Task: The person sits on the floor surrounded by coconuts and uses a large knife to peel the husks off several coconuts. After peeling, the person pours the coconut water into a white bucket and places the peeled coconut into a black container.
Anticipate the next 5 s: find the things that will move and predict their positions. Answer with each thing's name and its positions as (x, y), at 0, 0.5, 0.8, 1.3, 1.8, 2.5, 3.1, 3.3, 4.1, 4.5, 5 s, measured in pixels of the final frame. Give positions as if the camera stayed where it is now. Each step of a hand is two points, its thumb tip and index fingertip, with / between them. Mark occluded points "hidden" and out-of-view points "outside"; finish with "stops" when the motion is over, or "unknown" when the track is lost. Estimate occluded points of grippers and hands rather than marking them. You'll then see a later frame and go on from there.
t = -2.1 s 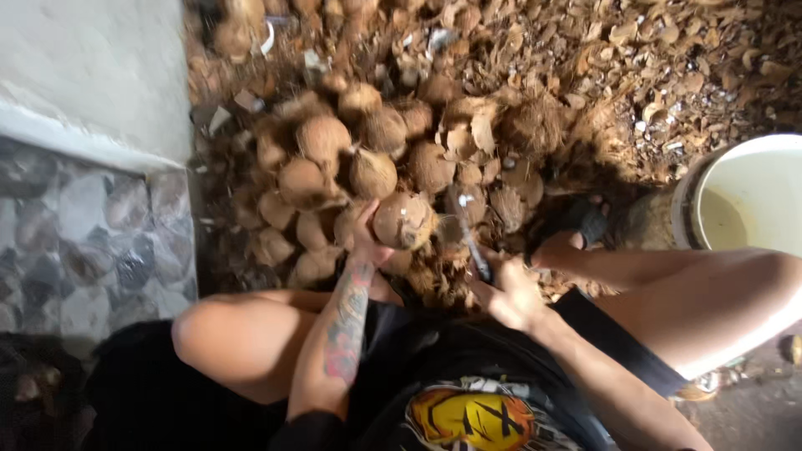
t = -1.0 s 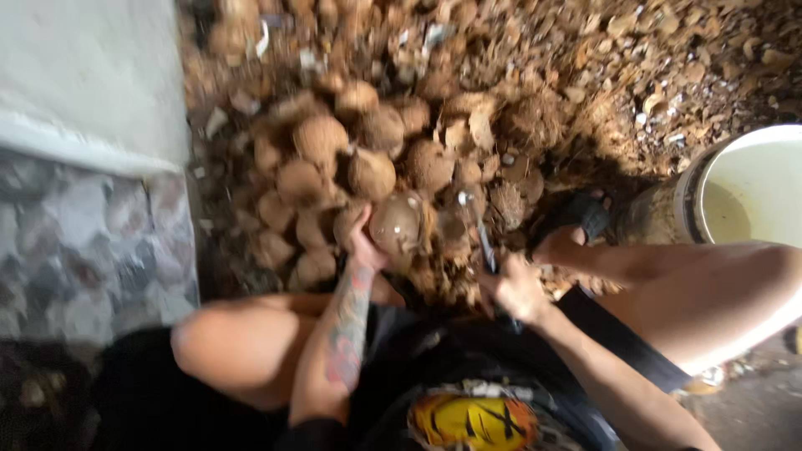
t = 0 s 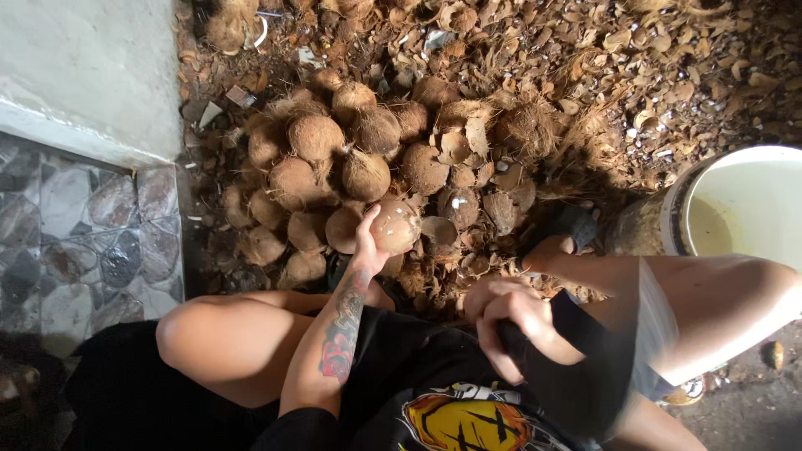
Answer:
large curved knife: (601, 370) (535, 244) (459, 271) (450, 269) (481, 258) (441, 267) (459, 256) (493, 234) (507, 344) (473, 249) (440, 256)
left hand: (390, 224)/(388, 208) (380, 203)/(389, 207) (396, 216)/(394, 217) (372, 210)/(385, 216) (395, 246)/(377, 213) (372, 215)/(377, 212) (367, 212)/(371, 204) (365, 204)/(383, 205) (382, 201)/(389, 217) (384, 215)/(391, 219) (380, 223)/(383, 219)
right hand: (477, 316)/(489, 338) (471, 315)/(477, 312) (458, 299)/(467, 317) (457, 305)/(452, 303) (460, 318)/(460, 304) (443, 307)/(454, 312) (458, 303)/(463, 322) (473, 295)/(479, 300) (465, 310)/(461, 298) (464, 293)/(469, 298) (463, 310)/(475, 319)

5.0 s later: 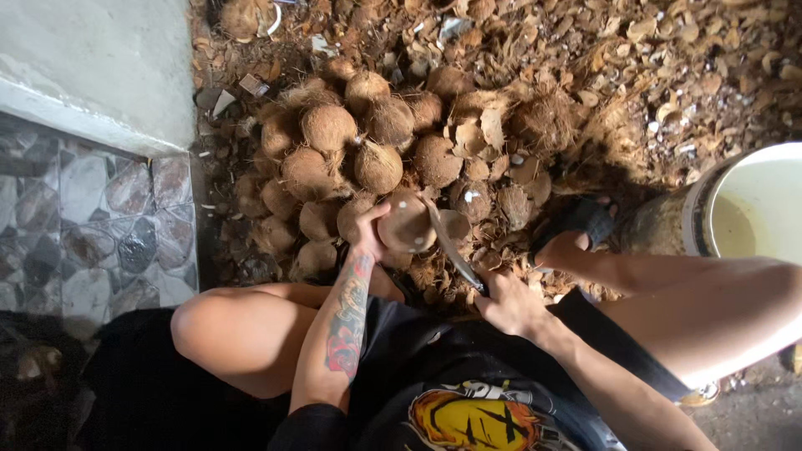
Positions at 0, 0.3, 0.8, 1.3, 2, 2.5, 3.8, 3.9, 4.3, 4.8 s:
large curved knife: (451, 253) (462, 274) (449, 263) (454, 238) (459, 256) (445, 256) (462, 272) (446, 258) (448, 300) (436, 305)
left hand: (391, 219)/(394, 214) (395, 207)/(402, 192) (392, 207)/(399, 207) (381, 202)/(398, 196) (380, 202)/(397, 197) (377, 200)/(385, 195) (385, 203)/(387, 203) (380, 202)/(388, 200) (390, 202)/(397, 201) (386, 188)/(393, 202)
right hand: (473, 307)/(485, 317) (470, 350)/(479, 363) (458, 302)/(463, 294) (443, 301)/(448, 321) (464, 319)/(467, 320) (435, 299)/(446, 304) (463, 303)/(466, 289) (457, 300)/(465, 304) (462, 312)/(470, 301) (461, 319)/(467, 299)

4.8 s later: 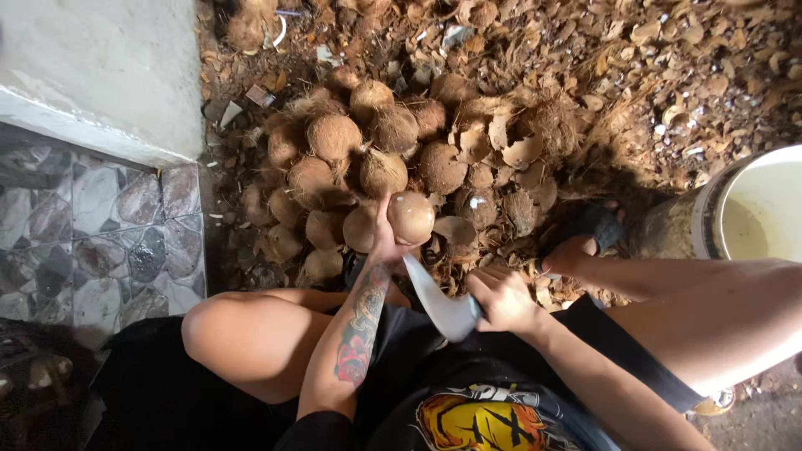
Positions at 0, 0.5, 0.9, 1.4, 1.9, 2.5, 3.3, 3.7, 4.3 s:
large curved knife: (444, 308) (463, 239) (474, 289) (461, 303) (443, 290) (468, 300) (485, 195) (514, 141) (397, 72)
smooth coconut with white spots: (410, 218) (406, 217) (419, 219) (415, 228) (417, 227) (418, 228) (410, 218) (410, 224) (194, 186)
left hand: (391, 191)/(399, 204) (385, 190)/(398, 202) (397, 193)/(409, 197) (403, 202)/(411, 213) (407, 201)/(401, 218) (405, 203)/(417, 211) (395, 199)/(402, 208) (396, 199)/(402, 209) (160, 180)/(210, 156)
right hand: (469, 321)/(475, 301) (475, 286)/(482, 287) (479, 314)/(485, 290) (475, 322)/(481, 296) (474, 309)/(478, 286) (477, 329)/(483, 292) (480, 251)/(492, 236) (499, 179)/(519, 170) (242, 183)/(227, 133)

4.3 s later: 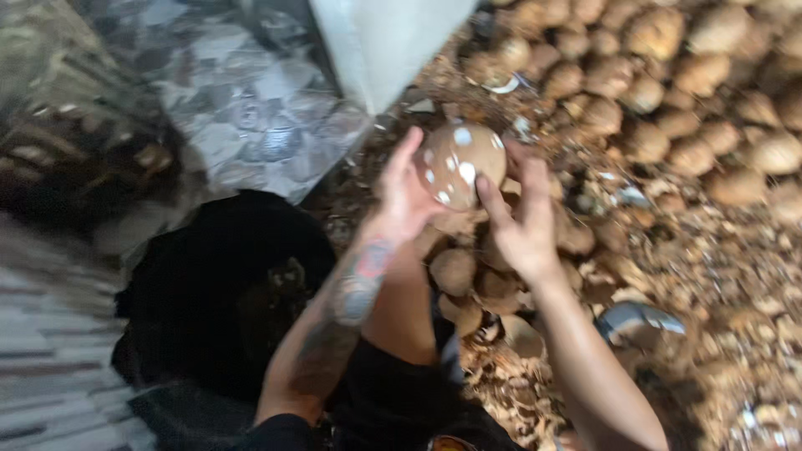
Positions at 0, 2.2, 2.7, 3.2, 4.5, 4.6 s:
smooth coconut with white spots: (462, 165) (235, 354) (241, 344) hidden hidden hidden
left hand: (421, 136)/(452, 145) (249, 338)/(236, 349) (205, 294)/(200, 297) (316, 111)/(312, 107) (523, 257)/(522, 251) (522, 254)/(521, 248)
right hand: (483, 188)/(505, 150) (298, 274)/(304, 275) (277, 238)/(275, 237) (583, 170)/(582, 151) (648, 337)/(711, 324) (648, 337)/(687, 337)

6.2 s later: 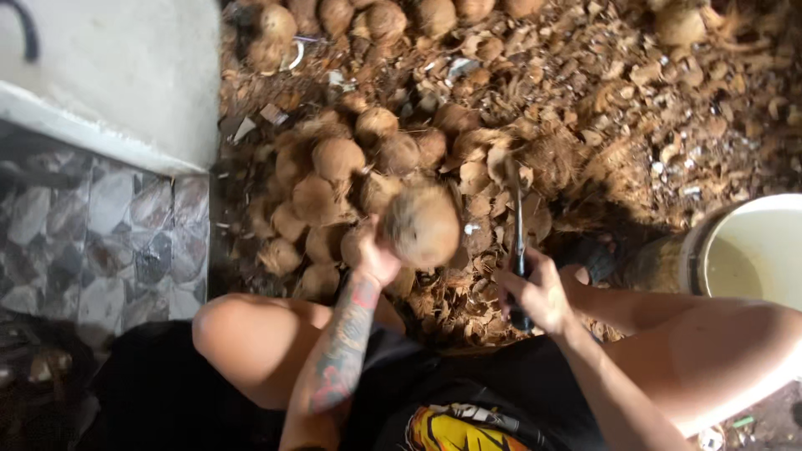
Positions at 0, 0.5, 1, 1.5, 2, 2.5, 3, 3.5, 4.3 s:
large curved knife: (519, 238) (492, 277) (450, 299) (450, 317) (459, 313) (445, 290) (459, 319) (530, 378) (426, 282)
large hairy brown coconut: (421, 225) (406, 252) (399, 257) (408, 253) (404, 254) (407, 257) (411, 255) (412, 254) (407, 243)
left hand: (384, 206)/(405, 204) (387, 228)/(402, 223) (376, 241)/(398, 246) (368, 239)/(383, 239) (381, 243)/(397, 241) (385, 243)/(404, 242) (385, 248)/(401, 245) (386, 246)/(407, 237) (379, 237)/(406, 233)
right hand: (497, 281)/(501, 282) (480, 332)/(484, 342) (468, 352)/(475, 379) (467, 354)/(478, 371) (466, 347)/(481, 371) (464, 347)/(478, 364) (468, 356)/(476, 360) (458, 391)/(468, 399) (448, 348)/(461, 350)

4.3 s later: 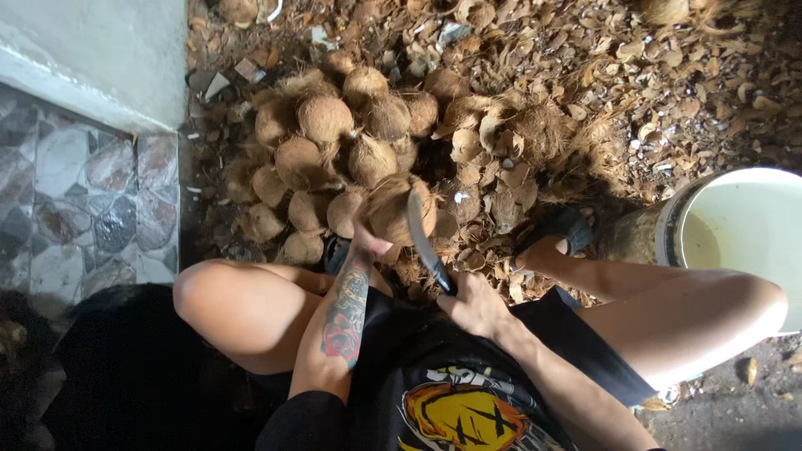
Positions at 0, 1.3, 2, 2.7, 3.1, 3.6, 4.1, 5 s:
large curved knife: (425, 244) (468, 252) (450, 246) (467, 282) (439, 246) (573, 333) (610, 309) (468, 270)
large hairy brown coconut: (401, 209) (405, 226) (408, 223) (398, 222) (407, 221) (406, 217) (402, 210) (402, 225)
left hand: (371, 202)/(398, 201) (382, 194)/(397, 197) (396, 236)/(396, 208) (372, 208)/(393, 207) (372, 202)/(381, 188) (379, 204)/(393, 204) (363, 198)/(392, 200) (373, 210)/(387, 210)
right hand: (441, 312)/(452, 314) (456, 295)/(465, 318) (463, 309)/(472, 323) (452, 310)/(453, 310) (457, 310)/(464, 318) (469, 300)/(468, 301) (479, 318)/(483, 318) (461, 302)/(472, 333)

